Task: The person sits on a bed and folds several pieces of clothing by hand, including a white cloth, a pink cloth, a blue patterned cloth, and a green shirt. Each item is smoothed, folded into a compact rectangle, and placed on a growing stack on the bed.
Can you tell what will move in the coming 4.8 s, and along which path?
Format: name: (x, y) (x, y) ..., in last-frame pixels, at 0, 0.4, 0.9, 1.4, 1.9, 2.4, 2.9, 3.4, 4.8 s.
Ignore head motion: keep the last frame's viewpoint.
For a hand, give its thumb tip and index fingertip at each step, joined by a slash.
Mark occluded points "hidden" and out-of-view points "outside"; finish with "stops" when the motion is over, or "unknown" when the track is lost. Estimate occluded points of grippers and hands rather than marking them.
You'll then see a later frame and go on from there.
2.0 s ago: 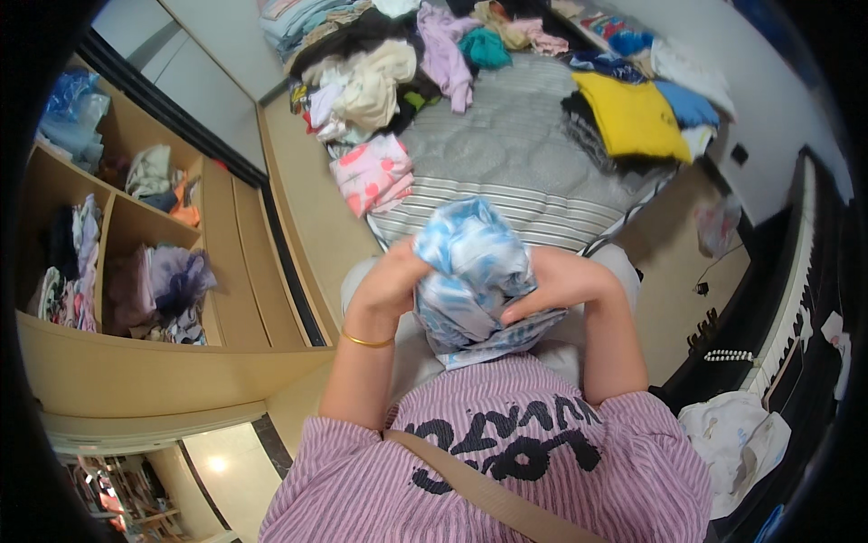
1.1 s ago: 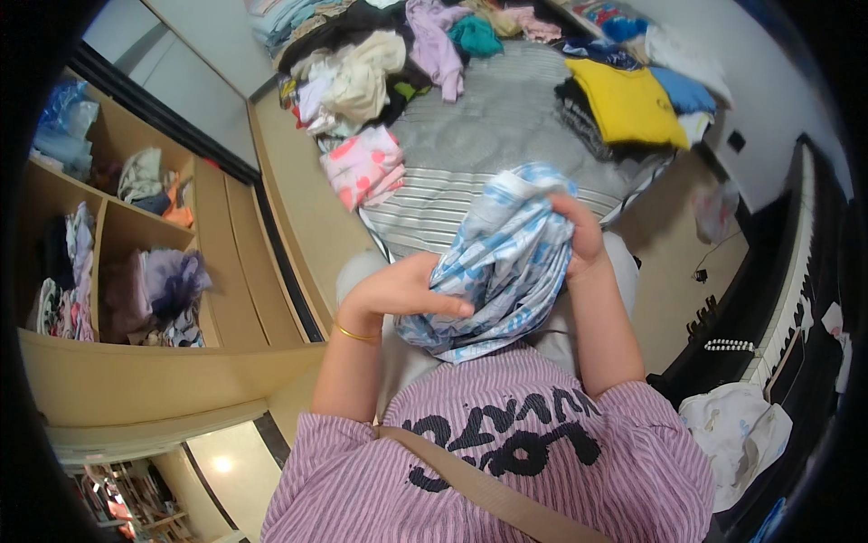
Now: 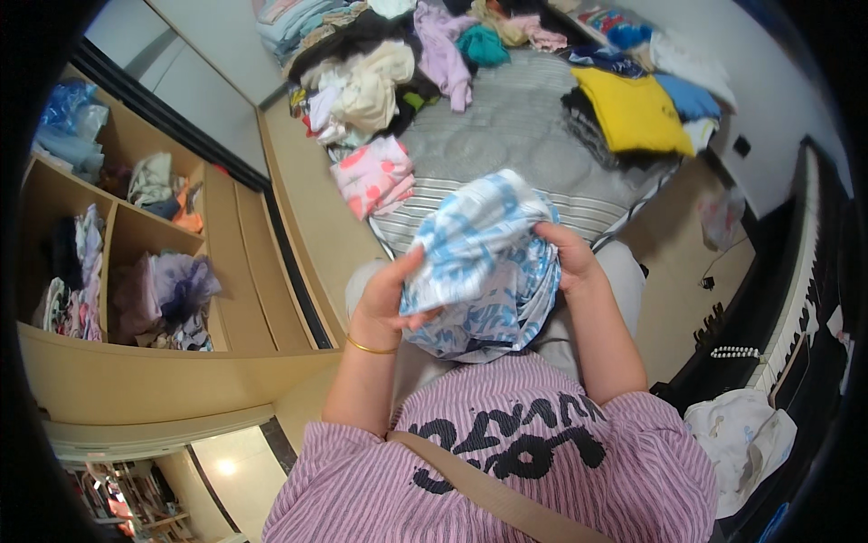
white T-shirt with blue lettering: (479, 265) (470, 267) (467, 223) (469, 269) (467, 294) (466, 289) (475, 293) (456, 295) (462, 297)
left hand: (406, 245)/(448, 253) (375, 244)/(436, 214) (403, 186)/(408, 175) (376, 364)/(378, 337) (364, 299)/(352, 292) (337, 258)/(345, 263) (428, 330)/(426, 320) (407, 289)/(395, 289) (434, 276)/(435, 264)
right hand: (532, 232)/(502, 225) (515, 221)/(502, 214) (559, 124)/(537, 122) (643, 198)/(632, 192) (624, 213)/(633, 202) (616, 197)/(618, 188) (542, 269)/(526, 256) (505, 261)/(497, 244) (489, 249)/(491, 239)

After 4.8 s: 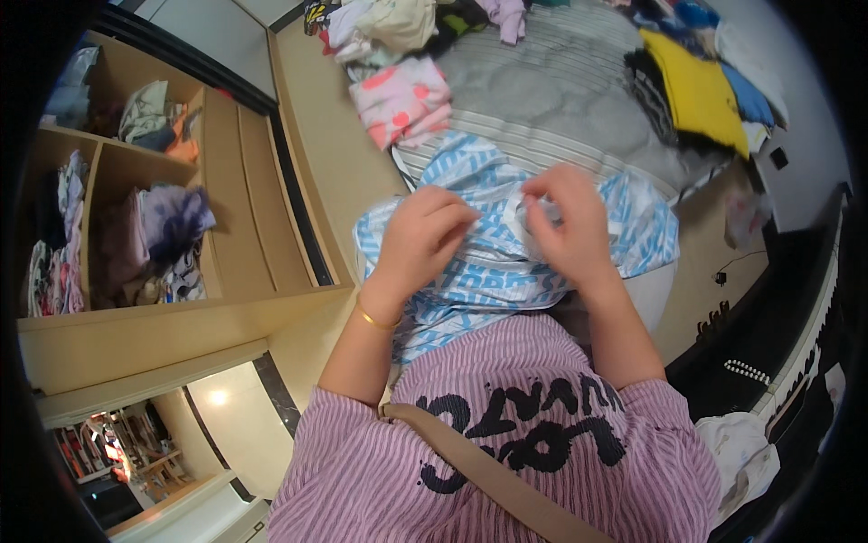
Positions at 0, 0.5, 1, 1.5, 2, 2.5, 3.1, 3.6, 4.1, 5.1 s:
white T-shirt with blue lettering: (491, 251) (494, 249) (506, 239) (509, 251) (508, 238) (509, 238) (509, 242) (427, 100) outside outside
left hand: (461, 223)/(465, 209) (481, 227)/(478, 208) (405, 181)/(403, 179) (500, 209)/(489, 181) (488, 219)/(475, 215) (482, 207)/(472, 206) (491, 215)/(483, 213) (346, 48)/(331, 48) unknown
right hand: (529, 202)/(533, 191) (497, 232)/(506, 221) (572, 226)/(572, 204) (535, 213)/(533, 185) (615, 216)/(623, 202) (627, 184)/(628, 175) (527, 210)/(527, 200) outside unknown

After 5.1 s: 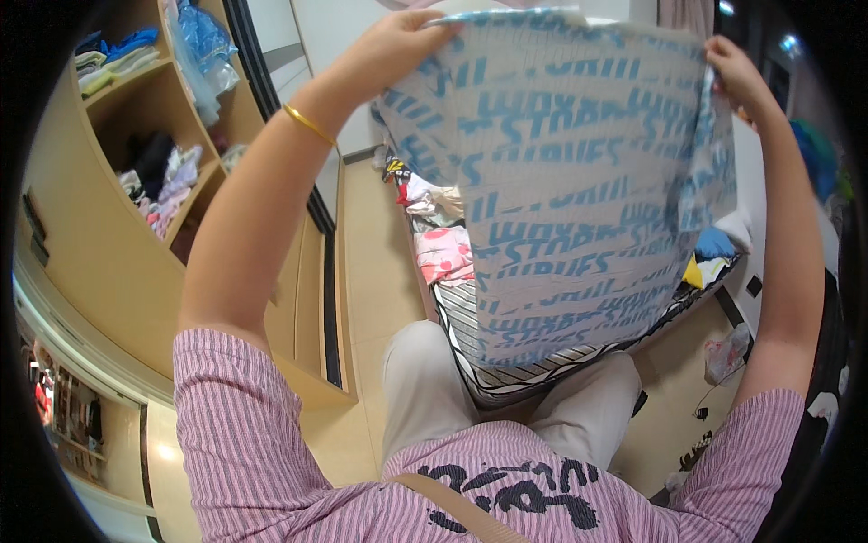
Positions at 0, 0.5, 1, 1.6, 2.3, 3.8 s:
white T-shirt with blue lettering: (570, 183) (596, 216) (486, 315) (507, 299) (512, 291) (529, 324)
left hand: (464, 36)/(459, 38) (535, 118)/(542, 148) (375, 341)/(390, 344) (380, 327)/(390, 320) (423, 319)/(413, 306) (353, 352)/(356, 342)
right hand: (704, 44)/(700, 47) (644, 16)/(646, 13) (456, 222)/(455, 210) (453, 344)/(455, 339) (431, 349)/(435, 340) (605, 420)/(607, 418)

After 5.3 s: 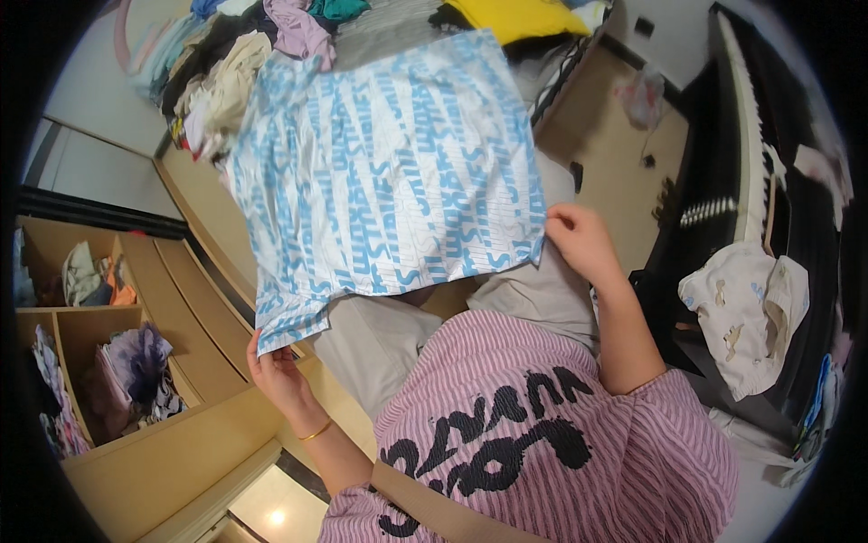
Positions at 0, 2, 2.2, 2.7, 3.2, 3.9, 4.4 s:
white T-shirt with blue lettering: (393, 174) (386, 175) (391, 173) (351, 168) (203, 118) (278, 156) (157, 68)
left hand: (263, 342)/(259, 329) (256, 343)/(252, 330) (246, 342)/(242, 329) (201, 303)/(207, 287) unknown
right hand: (547, 223)/(549, 228) (537, 230)/(537, 198) (556, 225)/(558, 205) (543, 105)/(538, 92) unknown

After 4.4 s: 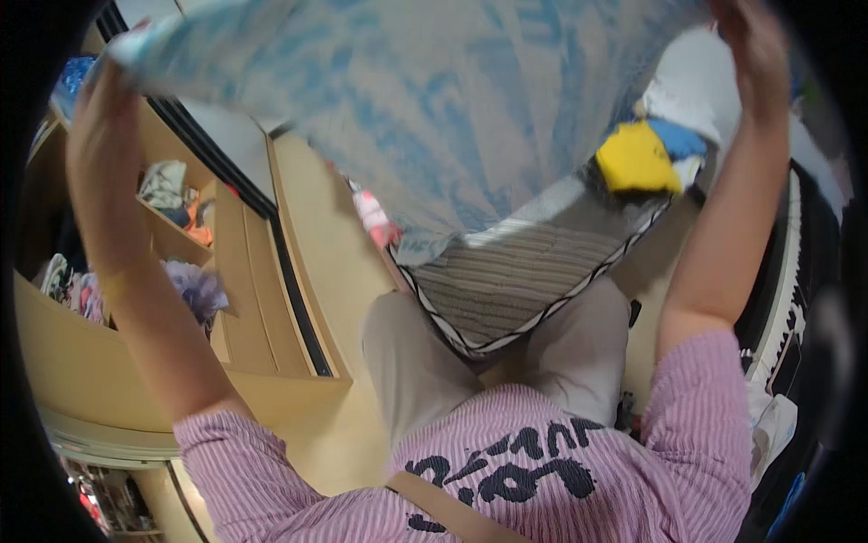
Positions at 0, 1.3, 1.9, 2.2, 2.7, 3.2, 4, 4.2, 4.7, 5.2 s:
white T-shirt with blue lettering: (448, 102) (495, 346) (469, 271) (482, 275) (479, 287) (474, 294) (486, 289) stops
left hand: (127, 75)/(142, 55) (393, 244)/(399, 248) (375, 182)/(360, 161) (416, 272)/(398, 240) (361, 337)/(339, 332) (357, 351)/(350, 353) (395, 314)/(371, 293) (390, 314)/(362, 300) (360, 288)/(345, 287) (362, 199)/(349, 203)
right hand: (726, 7)/outside (611, 254)/(620, 249) (535, 173)/(537, 149) (511, 257)/(513, 228) (616, 329)/(631, 326) (620, 341)/(621, 337) (407, 314)/(401, 286) (501, 258)/(506, 231) (542, 331)/(542, 301) (612, 339)/(613, 342)

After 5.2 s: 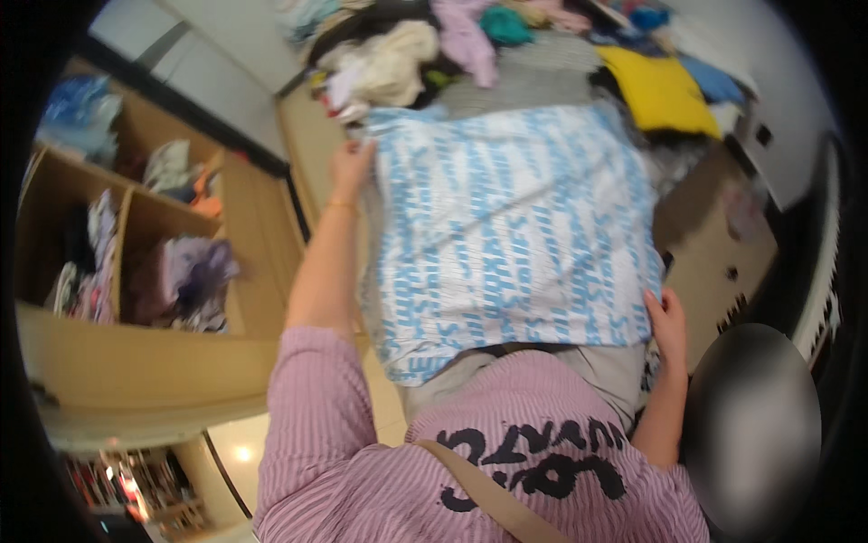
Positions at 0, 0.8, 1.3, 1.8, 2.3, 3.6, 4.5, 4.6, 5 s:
white T-shirt with blue lettering: (509, 231) (520, 229) (505, 237) (502, 203) (517, 203) (500, 214) (507, 214) (506, 213) (510, 237)
left hand: (376, 140)/(364, 145) (425, 251)/(403, 216) (411, 382)/(406, 353) (346, 242)/(366, 248) (359, 262)/(370, 259) (370, 146)/(355, 139) (366, 125)/(369, 120) (356, 136)/(360, 131) (354, 218)/(363, 216)
right hand: (648, 295)/(650, 298) (591, 307)/(591, 272) (641, 351)/(638, 326) (671, 230)/(660, 227) (658, 244)/(659, 239) (625, 148)/(622, 142) (601, 109)/(602, 105) (608, 114)/(606, 112) (647, 184)/(645, 173)

